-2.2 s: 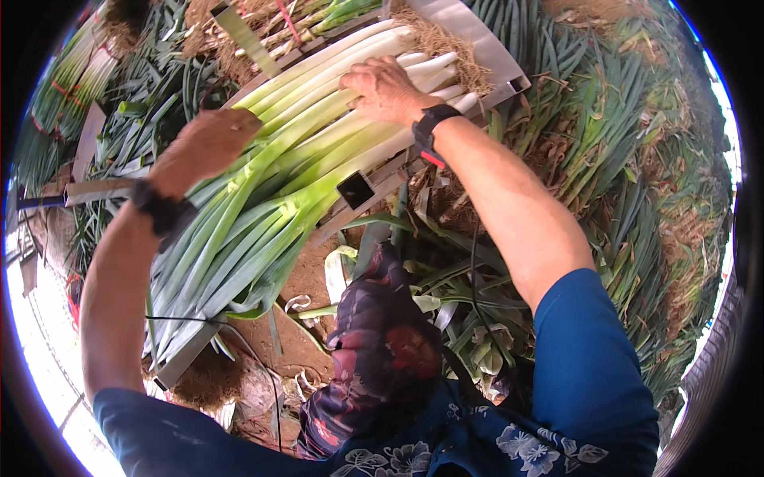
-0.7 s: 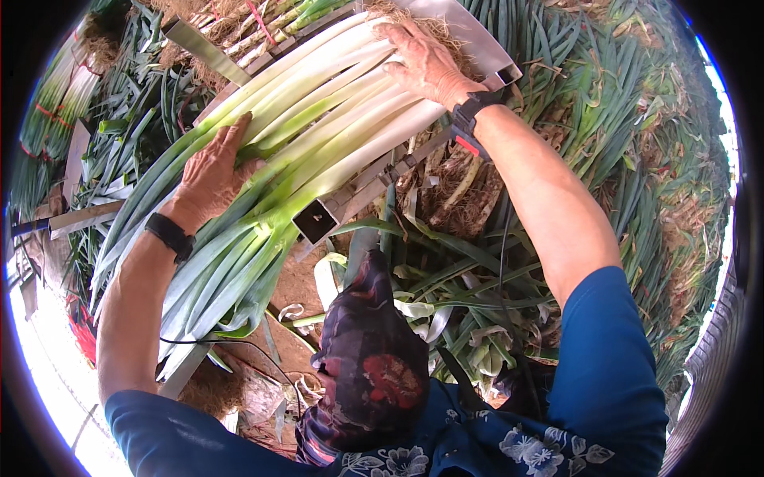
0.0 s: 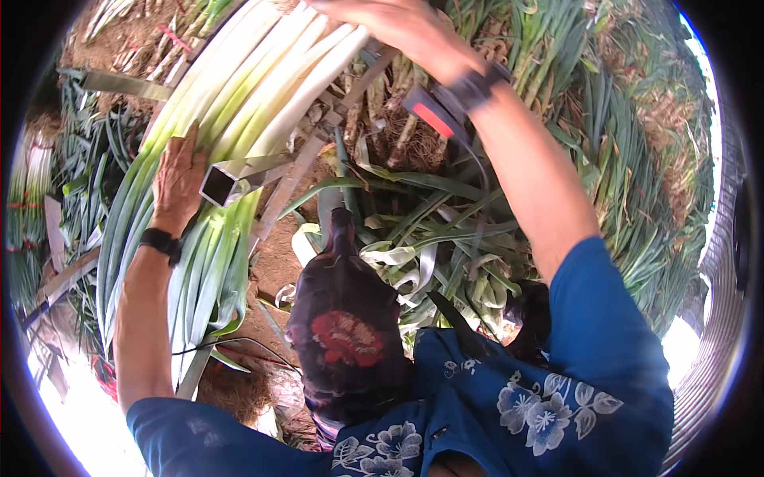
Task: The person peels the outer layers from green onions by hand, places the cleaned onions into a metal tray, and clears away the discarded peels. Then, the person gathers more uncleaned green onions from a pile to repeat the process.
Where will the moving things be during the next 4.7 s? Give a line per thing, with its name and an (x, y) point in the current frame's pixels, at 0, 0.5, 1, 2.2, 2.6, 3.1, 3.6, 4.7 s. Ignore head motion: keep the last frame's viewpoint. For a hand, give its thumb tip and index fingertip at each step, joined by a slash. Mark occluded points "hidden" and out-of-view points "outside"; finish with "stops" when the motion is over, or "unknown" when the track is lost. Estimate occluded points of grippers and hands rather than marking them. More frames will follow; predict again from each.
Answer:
green onion with a curved stalk: hidden (435, 67) (436, 80) (593, 207) (583, 211) (533, 128) (570, 193) (574, 221)
left hand: (210, 140)/(205, 112) (204, 145)/(205, 109) (184, 121)/(180, 83) (607, 205)/(585, 171) (609, 199)/(589, 159) (575, 88)/(539, 47) (593, 163)/(581, 134) (577, 322)/(573, 283)
right hand: outside (424, 118)/(432, 117) (405, 136)/(405, 136) (527, 329)/(513, 308) (578, 239)/(571, 224) (521, 309)/(514, 303) (538, 276)/(514, 271) (541, 273)/(517, 277)

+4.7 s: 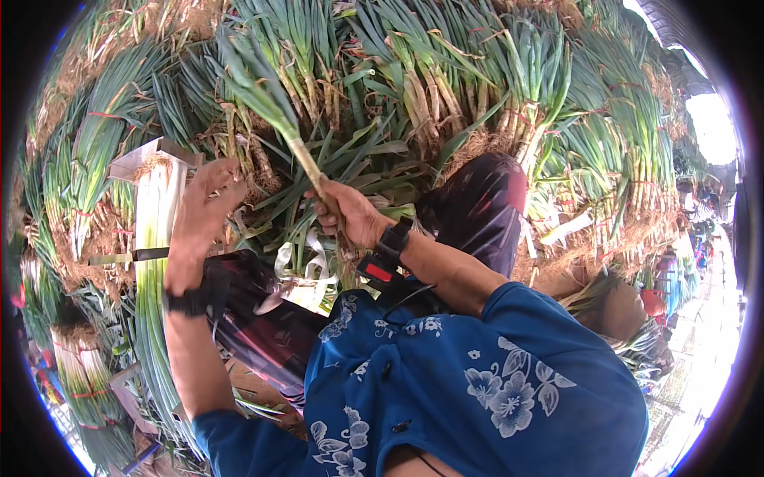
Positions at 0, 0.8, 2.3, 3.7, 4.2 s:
green onion with a curved stalk: (290, 134) (261, 149) (194, 158) (248, 153) (239, 149)
left hand: (243, 182)/(238, 171) (245, 131)/(246, 129) (162, 153)/(164, 145) (237, 137)/(236, 128) (222, 143)/(229, 126)
right hand: (325, 177)/(314, 198) (270, 154)/(268, 153) (385, 241)/(389, 238) (253, 154)/(252, 157) (259, 154)/(246, 165)

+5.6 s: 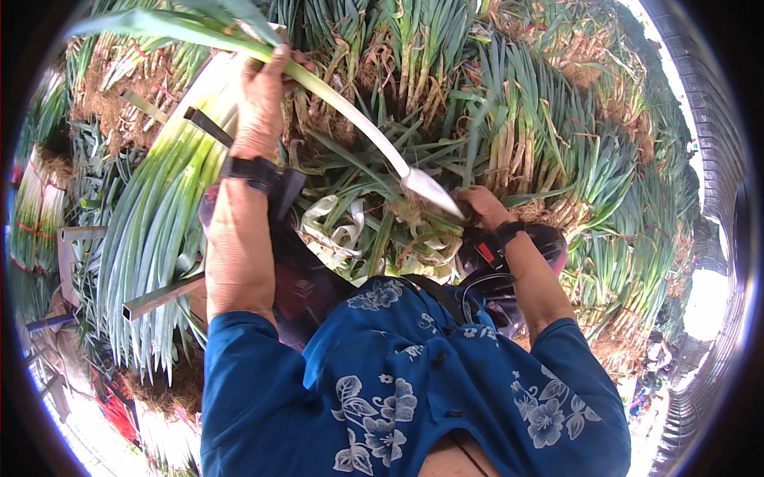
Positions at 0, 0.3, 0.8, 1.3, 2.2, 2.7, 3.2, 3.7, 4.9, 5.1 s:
green onion with a curved stalk: (292, 69) (350, 85) (364, 93) (384, 100) (331, 69) (302, 87) (260, 100) (286, 111) (224, 90) (214, 85)
green onion with a straight stalk: hidden hidden hidden hidden hidden hidden hidden hidden (353, 58) (330, 60)
left hand: (294, 44)/(298, 46) (348, 67)/(360, 69) (362, 59)/(376, 66) (393, 74)/(384, 87) (319, 39)/(342, 39) (260, 39)/(277, 41) (220, 86)/(213, 82) (238, 74)/(240, 80) (225, 49)/(229, 53) (213, 61)/(218, 61)
right hand: (459, 190)/(458, 195) (392, 135)/(396, 128) (382, 118)/(378, 122) (392, 95)/(382, 96) (427, 113)/(416, 113) (410, 185)/(411, 171) (394, 201)/(367, 202) (436, 260)/(427, 217) (335, 97)/(331, 97) (307, 107)/(308, 116)

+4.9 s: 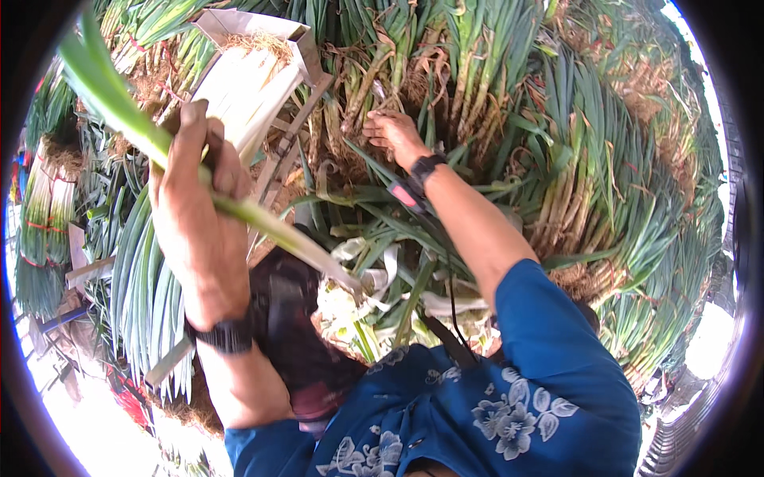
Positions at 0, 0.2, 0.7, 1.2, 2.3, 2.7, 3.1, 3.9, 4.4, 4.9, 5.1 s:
green onion with a curved stalk: (203, 188) (183, 191) (199, 174) (305, 126) (375, 127) (327, 113) (259, 117) (341, 132) (289, 123) (350, 131) (348, 135)
green onion with a straight stalk: (400, 66) (368, 59) (393, 44) (455, 131) (429, 142) (388, 104) (317, 92) (396, 118) (342, 104) (401, 133) (399, 139)
left hand: (193, 111)/(202, 114) (174, 141)/(187, 126) (215, 124)/(228, 129) (342, 108)/(342, 104) (425, 95)/(413, 98) (362, 65)/(357, 70) (282, 56)/(280, 63) (410, 101)/(384, 92) (331, 73)/(319, 71) (413, 124)/(395, 116) (413, 129)/(402, 109)
right hand: (374, 116)/(368, 114) (337, 116)/(338, 126) (381, 78)/(379, 80) (457, 240)/(440, 223) (449, 154)/(448, 139) (498, 172)/(484, 146) (470, 297)/(466, 277) (398, 166)/(407, 144) (435, 243)/(440, 244) (428, 148)/(409, 148) (420, 144)/(398, 141)

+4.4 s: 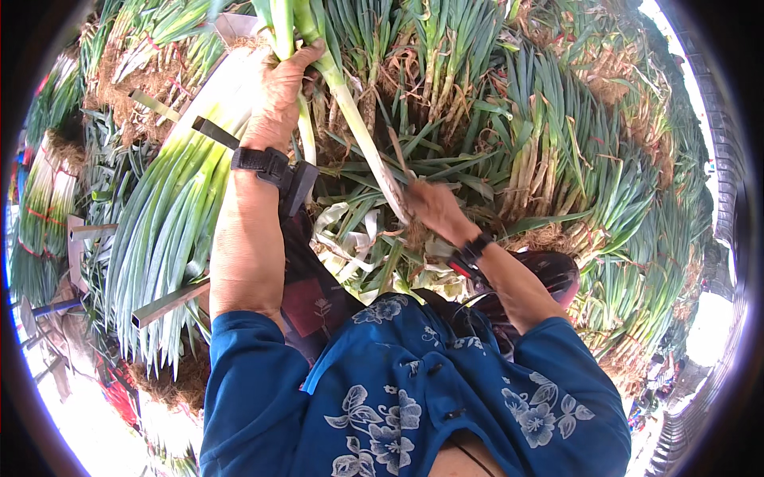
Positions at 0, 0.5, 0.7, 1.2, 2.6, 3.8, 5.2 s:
green onion with a curved stalk: (294, 78) (334, 80) (333, 80) (340, 90) (229, 102) (166, 82) (282, 178)
green onion with a straight stalk: (330, 72) (372, 87) (370, 92) (378, 107) (234, 74) (172, 67) (288, 215)
left hand: (323, 44)/(315, 46) (375, 72)/(364, 71) (375, 73)/(368, 65) (382, 85)/(377, 79) (219, 64)/(227, 66) (155, 90)/(145, 82) (415, 282)/(414, 265)
right hand: (410, 195)/(414, 198) (387, 90)/(376, 97) (383, 90)/(369, 92) (385, 111)/(370, 112) (438, 169)/(422, 167) (536, 241)/(522, 231) (497, 108)/(475, 109)

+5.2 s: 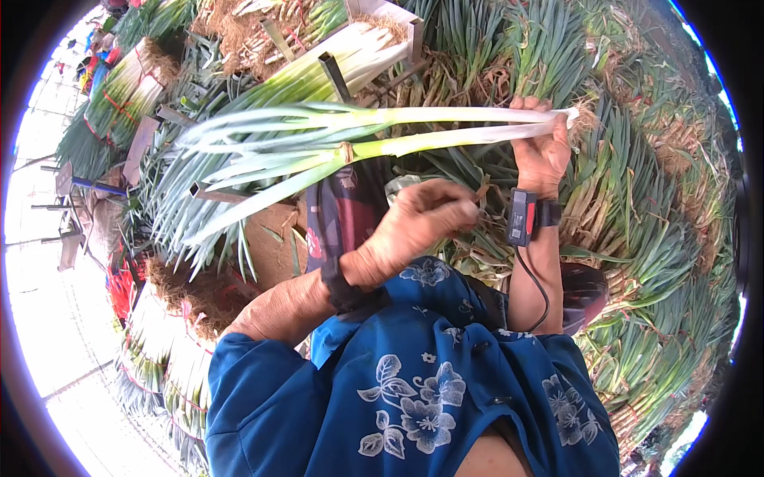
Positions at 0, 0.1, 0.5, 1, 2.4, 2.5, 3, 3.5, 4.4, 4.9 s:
green onion with a curved stalk: (382, 117) (370, 117) (383, 114) (370, 108) (230, 63) (257, 77) hidden hidden hidden hidden
green onion with a straight stalk: (376, 148) (371, 147) (381, 146) (375, 140) (238, 65) (264, 80) hidden hidden hidden hidden
thin unpeeled green onion: hidden hidden hidden hidden hidden hidden hidden hidden (482, 79) (496, 53)
thick unpeeled green onion with bushy roots: hidden hidden hidden hidden hidden hidden hidden hidden (482, 92) (505, 66)
left hand: (473, 208)/(474, 204) (471, 197)/(475, 153) (372, 150)/(373, 124) (276, 123)/(278, 119) (246, 61)/(247, 52) (266, 77)/(262, 63) (344, 79)/(327, 78) (318, 81)/(316, 72) (318, 91)/(324, 80) (307, 95)/(311, 82)
right hand: (563, 112)/(546, 109) (568, 114)/(549, 110) (582, 113)/(564, 108) (582, 92)/(567, 87) (492, 162)/(478, 159) (493, 176)/(479, 173) (479, 206)/(466, 204) (470, 196)/(459, 194) (461, 122)/(470, 123) (513, 83)/(498, 78)

